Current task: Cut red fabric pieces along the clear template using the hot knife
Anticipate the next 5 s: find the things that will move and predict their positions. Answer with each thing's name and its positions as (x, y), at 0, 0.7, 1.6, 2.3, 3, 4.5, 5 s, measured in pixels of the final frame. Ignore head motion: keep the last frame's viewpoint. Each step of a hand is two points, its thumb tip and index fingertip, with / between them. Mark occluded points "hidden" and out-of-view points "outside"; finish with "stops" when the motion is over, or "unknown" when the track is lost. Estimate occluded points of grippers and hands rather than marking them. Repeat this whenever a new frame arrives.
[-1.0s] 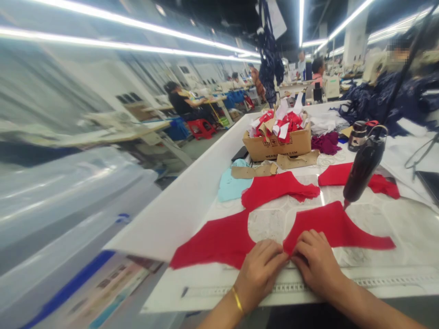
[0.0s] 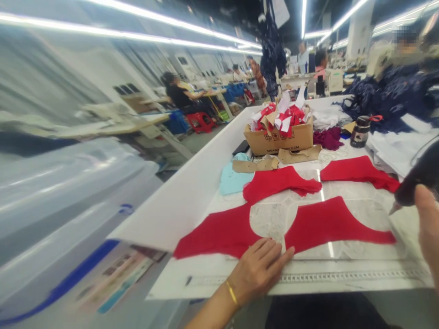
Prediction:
black hot knife: (396, 182) (376, 192) (346, 201) (339, 201) (328, 206) (324, 188) (328, 188)
left hand: (279, 260)/(292, 250) (274, 255)/(285, 245) (288, 248)/(287, 253) (281, 255)/(288, 248) (275, 254)/(286, 247) (282, 258)/(290, 245) (281, 267)/(292, 251)

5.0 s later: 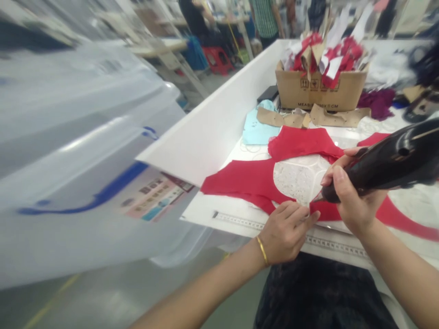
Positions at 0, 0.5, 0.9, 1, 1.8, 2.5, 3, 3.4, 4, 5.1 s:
black hot knife: (384, 164) (397, 128) (393, 128) (392, 128) (395, 143) (402, 148) (421, 132) (420, 134) outside hidden
left hand: (305, 228)/(319, 217) (357, 244)/(350, 208) (359, 247)/(350, 205) (359, 246)/(350, 205) (363, 245)/(350, 207) (363, 243)/(349, 205) (358, 236)/(343, 198) (358, 235)/(343, 198) (355, 231)/(344, 197) (335, 239)/(332, 204)
right hand: (329, 168)/(342, 157) (349, 136)/(362, 132) unknown

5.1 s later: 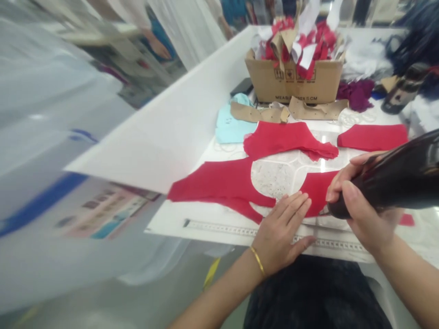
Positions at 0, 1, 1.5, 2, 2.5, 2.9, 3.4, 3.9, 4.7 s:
black hot knife: hidden (401, 183) (405, 181) outside outside outside outside outside outside
left hand: (316, 236)/(312, 201) (330, 244)/(327, 197) (330, 242)/(327, 197) (344, 249)/(342, 200) (343, 247)/(343, 200) (352, 251)/(353, 203) (358, 250)/(359, 202) (367, 254)/(368, 205) (367, 251)/(370, 206)

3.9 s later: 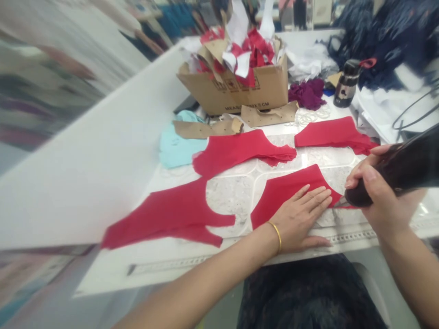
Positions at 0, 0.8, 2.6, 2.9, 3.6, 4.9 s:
black hot knife: (401, 168) (418, 174) hidden hidden hidden (420, 134)
red fabric piece: (300, 185) (300, 185) (256, 193) (187, 165) (194, 207) (162, 210)
left hand: (332, 247)/(331, 198) (334, 244)/(334, 199) (219, 181)/(213, 176) (95, 176)/(96, 164) (139, 217)/(151, 207) (295, 151)/(299, 144)
right hand: (355, 168)/(368, 155) (380, 168)/(394, 156) unknown

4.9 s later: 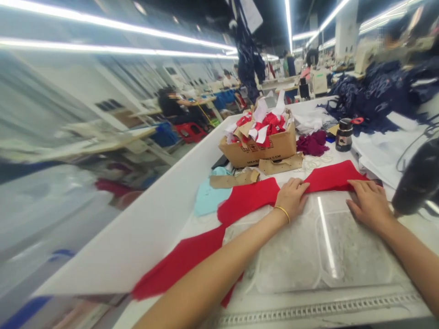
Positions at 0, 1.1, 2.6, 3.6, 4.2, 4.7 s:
red fabric piece: (334, 176) (342, 181) (303, 249) (300, 254) stops
left hand: (305, 195)/(308, 188) (301, 207)/(294, 214) (271, 250)/(276, 241) (294, 205)/(295, 207) (297, 208)/(295, 206) (256, 206)/(261, 204)
right hand: (349, 197)/(347, 182) (338, 208)/(333, 202) (349, 207)/(344, 195) (313, 207)/(305, 201) (305, 202)/(302, 205) (315, 211)/(321, 217)

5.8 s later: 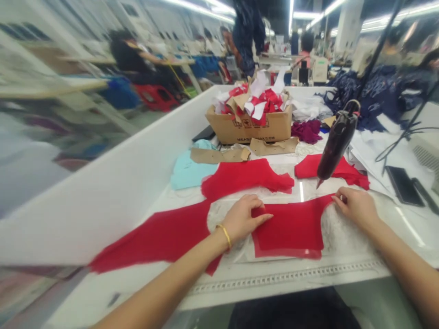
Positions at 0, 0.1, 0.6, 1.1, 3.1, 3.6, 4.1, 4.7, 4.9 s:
black hot knife: (336, 144) (336, 144) (370, 162) (374, 154) hidden (368, 214) (319, 206) (298, 205) (301, 209)
red fabric piece: (289, 225) (291, 223) (282, 220) stops
left hand: (271, 212)/(258, 216) (272, 211)/(258, 215) (324, 242)/(323, 207) (343, 238)/(335, 206) (313, 271)/(311, 230) (293, 247)/(300, 226) (247, 243)/(269, 232) (247, 246)/(264, 235) (245, 244)/(263, 233)
right hand: (336, 197)/(339, 201) (336, 194)/(338, 198) (345, 176)/(360, 157) (350, 161)/(359, 155) unknown

